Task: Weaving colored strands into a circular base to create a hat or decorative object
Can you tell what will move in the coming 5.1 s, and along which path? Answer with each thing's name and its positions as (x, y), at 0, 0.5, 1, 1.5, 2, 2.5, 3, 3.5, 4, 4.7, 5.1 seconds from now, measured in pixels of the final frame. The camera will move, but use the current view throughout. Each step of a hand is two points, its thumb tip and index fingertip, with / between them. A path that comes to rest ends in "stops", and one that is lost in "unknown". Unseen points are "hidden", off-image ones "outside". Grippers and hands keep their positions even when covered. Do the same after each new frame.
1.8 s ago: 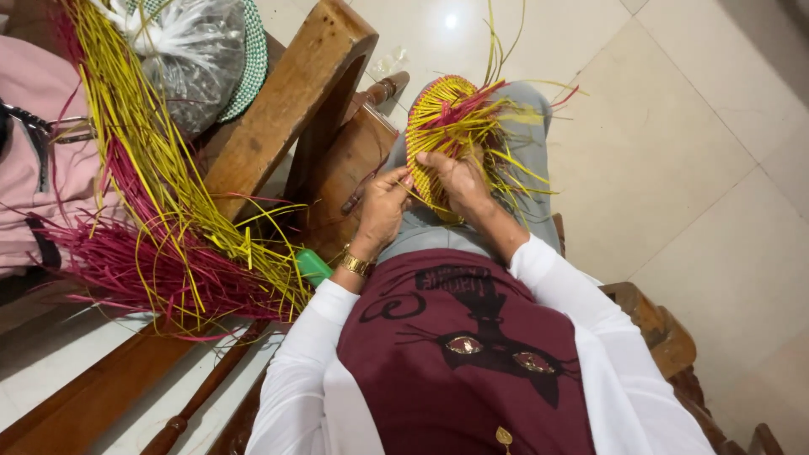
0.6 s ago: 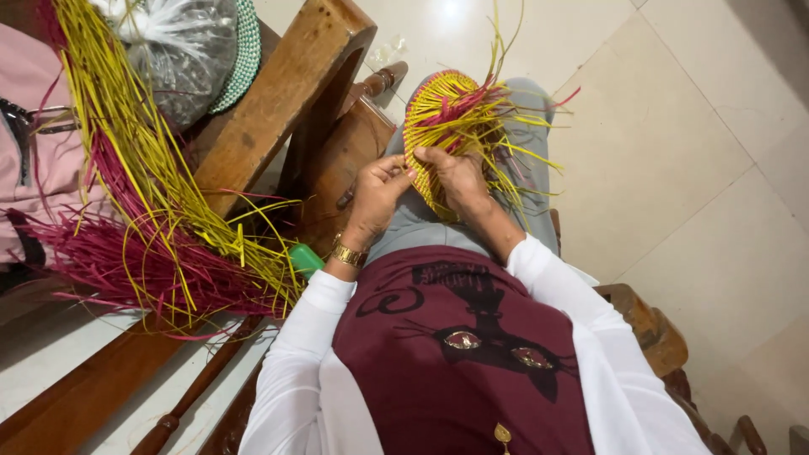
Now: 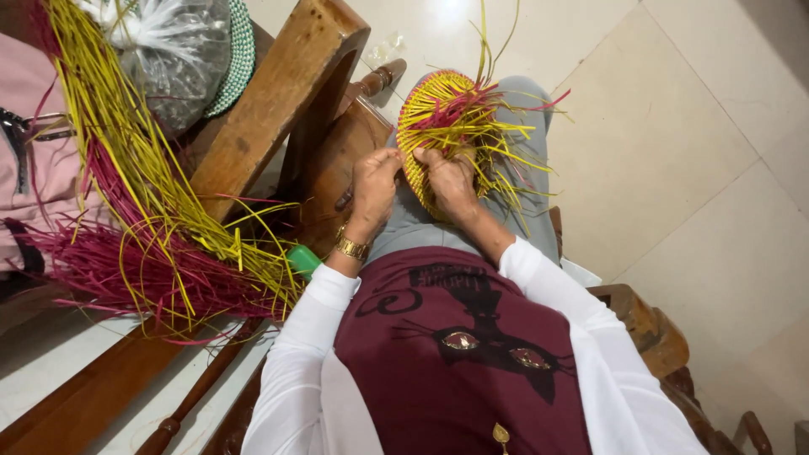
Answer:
left hand: (400, 155)/(405, 156) (384, 156)/(401, 155) (391, 173)/(401, 164) (397, 171)/(405, 161) (402, 172)/(408, 162) (405, 171)/(412, 161) (413, 179)/(412, 159) (386, 164)/(397, 154) (397, 172)/(403, 155) (400, 173)/(408, 172) (402, 174)/(408, 175)
right hand: (415, 139)/(446, 141) (408, 123)/(425, 124) (410, 147)/(409, 140) (415, 163)/(416, 156) (408, 158)/(420, 151) (411, 158)/(418, 144) (412, 152)/(419, 140) (418, 143)/(421, 138) (409, 153)/(415, 144) (417, 159)/(417, 153) (419, 161)/(424, 153)

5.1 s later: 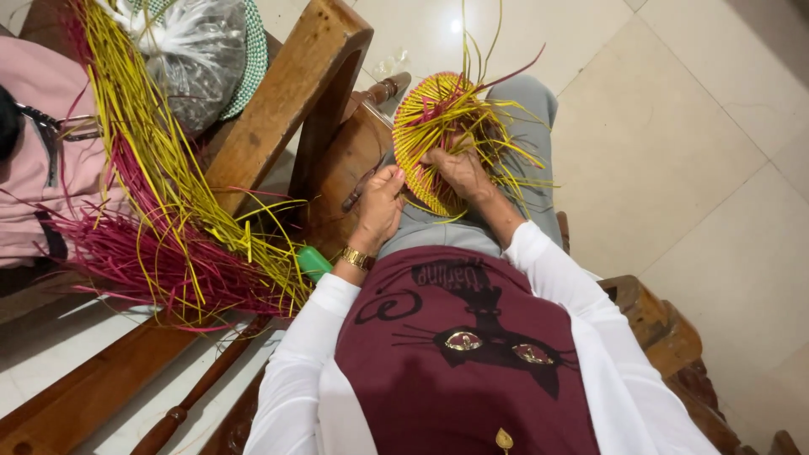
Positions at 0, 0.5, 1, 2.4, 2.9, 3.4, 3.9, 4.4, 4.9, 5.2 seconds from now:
right hand: (418, 154)/(424, 149) (415, 156)/(427, 142) (420, 155)/(423, 150) (408, 158)/(413, 140) (411, 162)/(412, 145) (407, 149)/(406, 141) (422, 156)/(427, 159) (411, 156)/(408, 148) (413, 158)/(411, 149) (412, 154)/(414, 157)

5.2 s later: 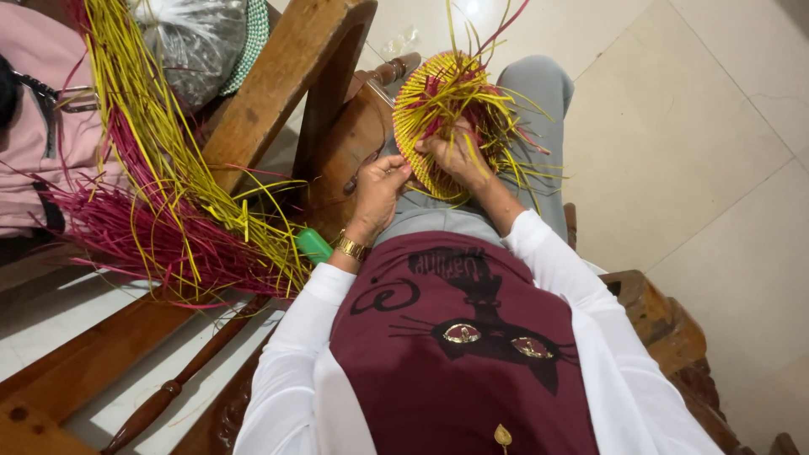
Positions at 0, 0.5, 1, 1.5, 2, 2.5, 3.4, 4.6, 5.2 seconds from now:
left hand: (413, 166)/(411, 158) (411, 158)/(415, 157) (414, 175)/(409, 159) (411, 174)/(406, 158) (424, 162)/(419, 150) (416, 156)/(415, 157) (413, 156)/(413, 157) (396, 155)/(405, 153) (407, 166)/(407, 155)
right hand: (418, 142)/(420, 144) (412, 134)/(421, 133) (423, 166)/(415, 144) (425, 147)/(433, 151) (431, 149)/(451, 150) (422, 152)/(435, 151) (424, 151)/(428, 151) (415, 136)/(428, 145) (428, 151)/(419, 148)

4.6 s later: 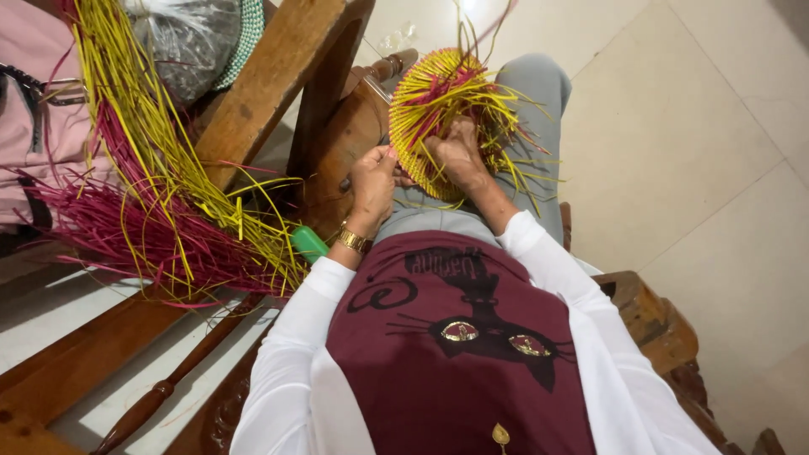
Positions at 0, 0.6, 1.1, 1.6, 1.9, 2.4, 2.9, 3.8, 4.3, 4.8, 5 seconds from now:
left hand: (390, 150)/(399, 149) (401, 161)/(401, 150) (400, 163)/(401, 149) (401, 163)/(401, 150) (402, 163)/(401, 150) (420, 142)/(414, 133) (404, 142)/(405, 143) (394, 145)/(387, 135) (391, 146)/(396, 148) (387, 149)/(394, 146) (409, 167)/(404, 149)
right hand: (410, 131)/(422, 141) (423, 147)/(413, 144) (406, 149)/(418, 127) (409, 139)/(426, 138) (399, 141)/(420, 141) (413, 142)/(426, 146) (407, 145)/(418, 146) (399, 140)/(407, 142) (429, 149)/(431, 149) (414, 137)/(423, 127) (410, 131)/(427, 144)

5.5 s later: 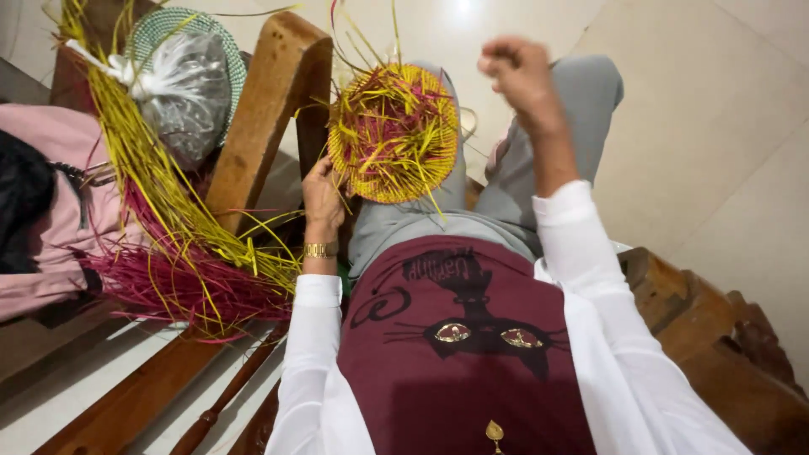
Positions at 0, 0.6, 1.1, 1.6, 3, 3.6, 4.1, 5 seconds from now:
yellow and pink woven straw disc: (393, 134) (400, 121) (433, 102) (423, 117) (415, 123) (414, 133) (421, 135) (418, 124)
left hand: (347, 166)/(344, 155) (343, 162)/(344, 156) (349, 155)/(319, 119) (406, 146)/(405, 136) (378, 135)/(385, 132) (384, 156)/(392, 156) (389, 162)/(396, 158) (385, 171)/(391, 172)
right hand: (480, 65)/(478, 50) (449, 109)/(439, 77) (493, 108)/(465, 112) (424, 134)/(420, 110) (454, 127)/(454, 105) (391, 154)/(402, 127) (405, 161)/(408, 137) (386, 129)/(397, 105)

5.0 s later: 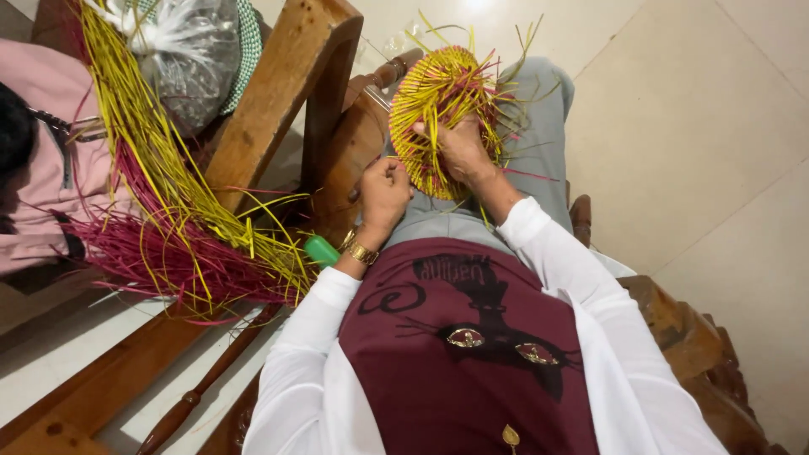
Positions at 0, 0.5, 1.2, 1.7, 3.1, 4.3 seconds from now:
right hand: (408, 124)/(423, 101) (411, 120)/(418, 117) (412, 123)/(420, 108) stops

